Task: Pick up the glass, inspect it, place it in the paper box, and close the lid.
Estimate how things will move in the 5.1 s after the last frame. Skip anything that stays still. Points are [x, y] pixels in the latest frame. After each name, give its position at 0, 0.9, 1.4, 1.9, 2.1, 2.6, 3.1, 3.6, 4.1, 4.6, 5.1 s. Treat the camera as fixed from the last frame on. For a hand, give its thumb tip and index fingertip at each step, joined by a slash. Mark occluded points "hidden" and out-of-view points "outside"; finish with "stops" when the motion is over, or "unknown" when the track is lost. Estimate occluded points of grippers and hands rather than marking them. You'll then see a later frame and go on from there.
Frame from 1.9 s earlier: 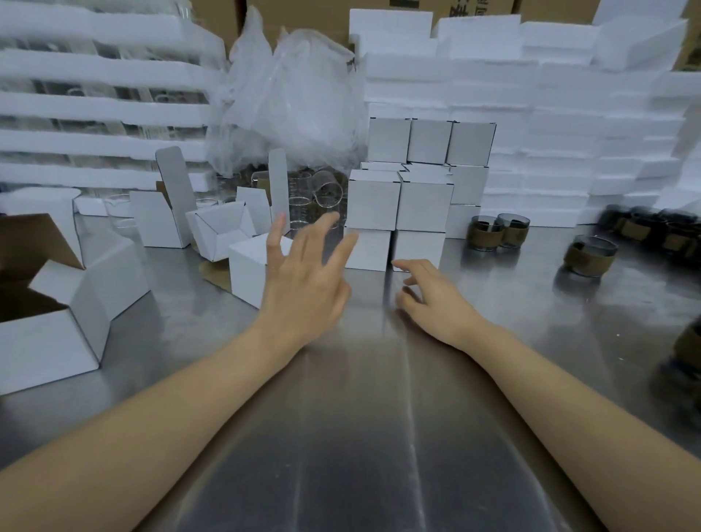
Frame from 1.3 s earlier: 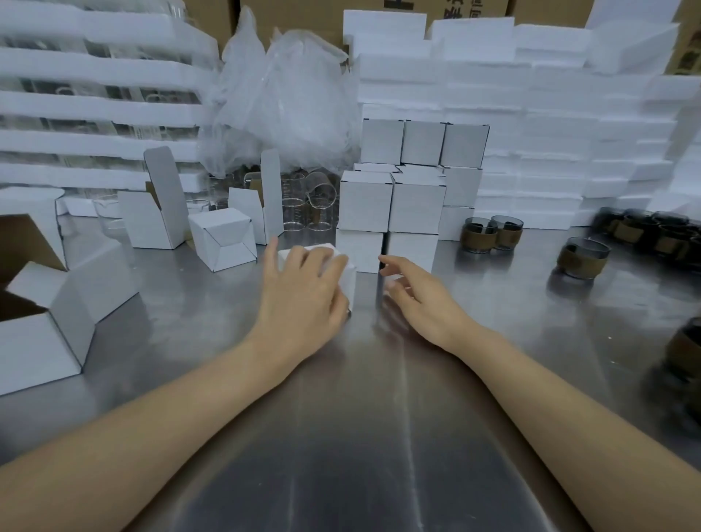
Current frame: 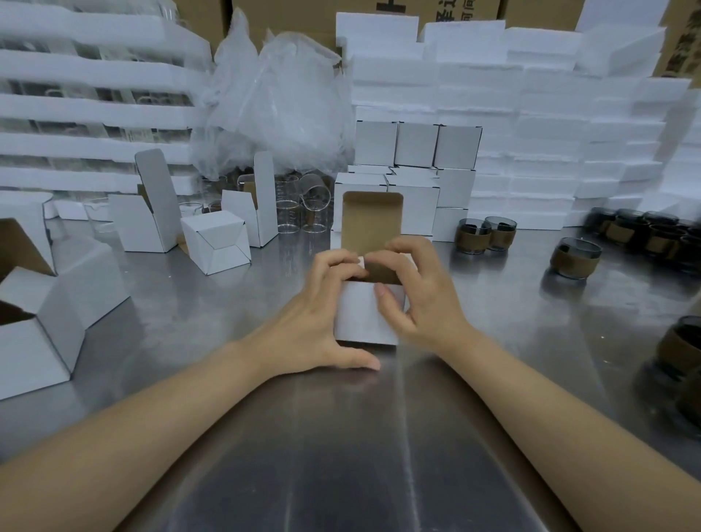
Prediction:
small white paper box: [369, 303] [383, 287] [361, 281] [365, 276] [364, 276] [366, 277] [343, 282] [333, 284] stops
glass cup with brown sleeve: [472, 237] [472, 237] [472, 237] [464, 231] [463, 232] [447, 262] [379, 277] [371, 277] [352, 285] [367, 272] [374, 289]
left hand: [380, 361]/[369, 271] [359, 301]/[370, 261] [348, 299]/[343, 257] [348, 297]/[352, 259] [347, 291]/[352, 256] [349, 296]/[352, 249] [361, 299]/[346, 236] [358, 299]/[349, 247] [356, 309]/[343, 252] [360, 300]/[346, 244] [369, 310]/[357, 242]
right hand: [379, 276]/[370, 249] [432, 252]/[416, 238] [468, 262]/[454, 255] [462, 243]/[476, 222] [461, 242]/[473, 232] [451, 261]/[461, 259] [390, 271]/[387, 246] [359, 305]/[388, 225] [356, 302]/[364, 246] [379, 294]/[384, 242] [372, 317]/[377, 258]

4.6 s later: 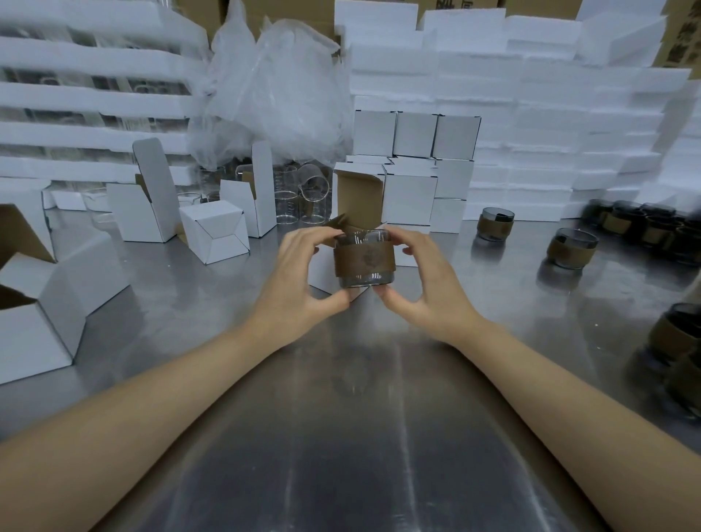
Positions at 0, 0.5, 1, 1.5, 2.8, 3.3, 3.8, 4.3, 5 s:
small white paper box: [328, 269] [328, 269] [328, 269] [328, 269] [328, 269] [328, 269] [328, 269] [348, 264] [380, 288]
glass cup with brown sleeve: [365, 258] [371, 275] [372, 269] [363, 258] [366, 254] [354, 261] [352, 246] [381, 240] [388, 220]
left hand: [358, 287]/[344, 232] [366, 296]/[355, 229] [369, 296]/[350, 223] [367, 290]/[344, 218] [363, 286]/[342, 214] [349, 273]/[337, 243] [319, 241]/[332, 265] [332, 273]/[344, 250] [354, 287]/[347, 266]
right hand: [377, 281]/[382, 230] [369, 304]/[374, 246] [365, 298]/[376, 243] [366, 287]/[377, 233] [378, 275]/[389, 223] [385, 243]/[355, 260] [378, 233]/[363, 245] [402, 223]/[393, 218] [406, 215]/[408, 202]

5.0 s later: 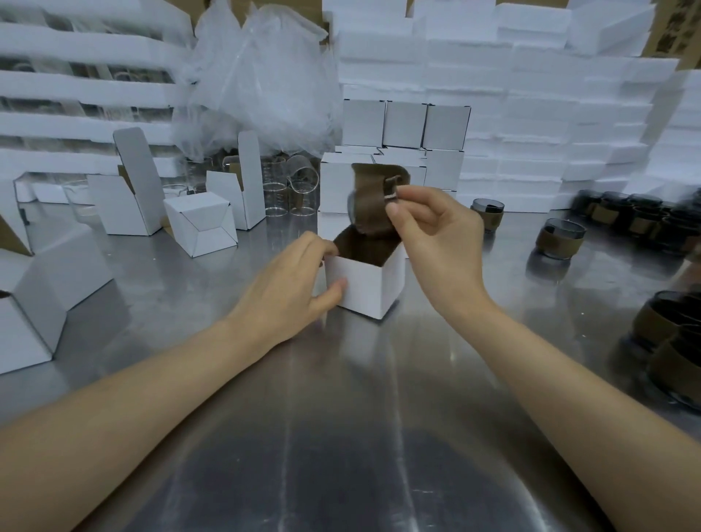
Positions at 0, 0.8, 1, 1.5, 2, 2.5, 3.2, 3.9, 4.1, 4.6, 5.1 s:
small white paper box: [367, 279] [371, 285] [372, 286] [369, 284] [351, 290] [347, 288] [356, 281] [372, 273] [427, 272] [451, 242] [439, 225]
glass cup with brown sleeve: [375, 210] [375, 259] [378, 260] [378, 260] [378, 260] hidden hidden hidden hidden hidden hidden
left hand: [342, 278]/[334, 257] [342, 272]/[339, 259] [353, 283]/[352, 256] [356, 282]/[357, 260] [349, 271]/[336, 247] [354, 269]/[336, 229] [338, 255]/[348, 238] [339, 257]/[338, 223] [328, 253]/[320, 227] [325, 260]/[333, 256] [268, 250]/[229, 219]
right hand: [393, 204]/[395, 191] [387, 226]/[371, 221] [416, 207]/[412, 186] [392, 218]/[376, 223] [371, 251]/[358, 231] [367, 242]/[352, 241] [377, 250]/[353, 242] [381, 293]/[377, 245] [460, 283]/[435, 244] [458, 250]/[491, 212] [459, 238]/[465, 213]

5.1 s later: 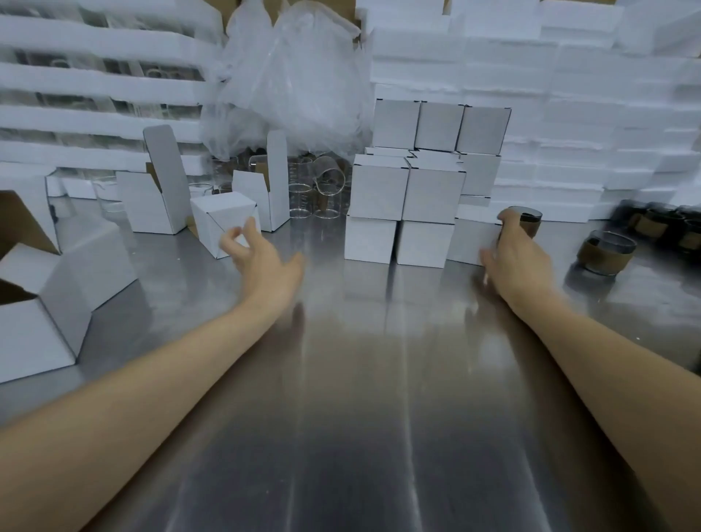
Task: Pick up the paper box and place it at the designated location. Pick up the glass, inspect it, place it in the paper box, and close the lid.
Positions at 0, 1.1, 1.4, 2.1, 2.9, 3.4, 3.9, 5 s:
small white paper box: [223, 223] [282, 233] [279, 234] [383, 303] [369, 284] [372, 292] [375, 288] [370, 278]
glass cup with brown sleeve: [606, 253] [606, 253] [606, 253] [606, 253] [606, 253] [606, 253] [584, 245] [421, 271]
left hand: [295, 254]/[256, 221] [279, 248]/[256, 210] [304, 257]/[288, 210] [373, 301]/[365, 248] [364, 315]/[355, 249] [365, 330]/[348, 228] [369, 329]/[357, 239] [367, 309]/[341, 221]
right hand: [495, 248]/[502, 221] [478, 293]/[475, 293] [432, 296]/[426, 294] [408, 287]/[402, 241] [421, 301]/[397, 257] [565, 264]/[561, 245] [580, 261]/[584, 241] [455, 281]/[443, 244]

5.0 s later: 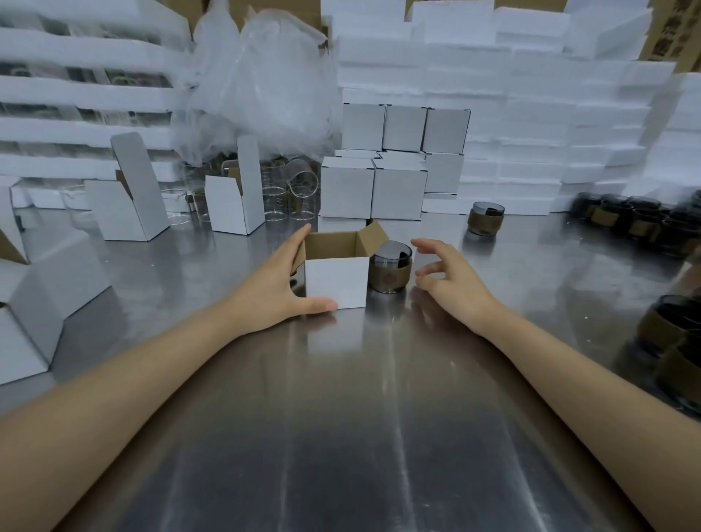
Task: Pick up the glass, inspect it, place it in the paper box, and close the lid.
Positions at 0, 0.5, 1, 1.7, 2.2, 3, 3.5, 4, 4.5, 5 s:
glass cup with brown sleeve: [390, 267] [396, 268] [398, 268] [412, 247] [401, 257] [399, 259] [401, 256] [409, 251] [411, 251] [419, 249]
right hand: [422, 274]/[410, 240] [404, 271]/[410, 262] [417, 261]/[415, 258] [430, 237]/[405, 251] [423, 252]/[404, 248] [396, 287]/[405, 235] [403, 268]/[404, 230] [425, 241]/[408, 245] [428, 241]/[393, 250] [434, 233]/[395, 245]

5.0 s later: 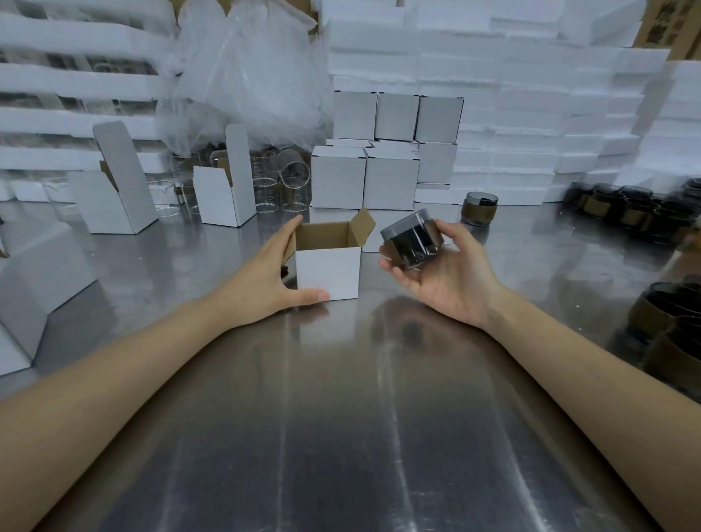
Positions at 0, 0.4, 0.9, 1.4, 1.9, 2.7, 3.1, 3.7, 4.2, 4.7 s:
small white paper box: [328, 263] [327, 264] [328, 264] [327, 264] [328, 263] [339, 277] [360, 294] [360, 286] stops
glass cup with brown sleeve: [412, 239] [402, 245] [411, 241] [409, 248] [403, 248] [422, 202] [370, 230] [359, 260] stops
left hand: [329, 294]/[303, 213] [329, 294]/[303, 213] [330, 294]/[303, 213] [330, 294]/[303, 212] [330, 294]/[303, 212] [338, 308]/[317, 221] [356, 327]/[337, 229] [348, 299]/[311, 214] [346, 290]/[350, 237] [349, 286]/[340, 245]
right hand: [427, 222]/[388, 235] [416, 230]/[380, 238] [428, 219]/[383, 250] [431, 210]/[381, 240] [416, 223]/[377, 249] [444, 183]/[430, 182] [385, 219]/[393, 202] [391, 235]/[393, 214] [386, 239]/[373, 219] [382, 246]/[374, 235]

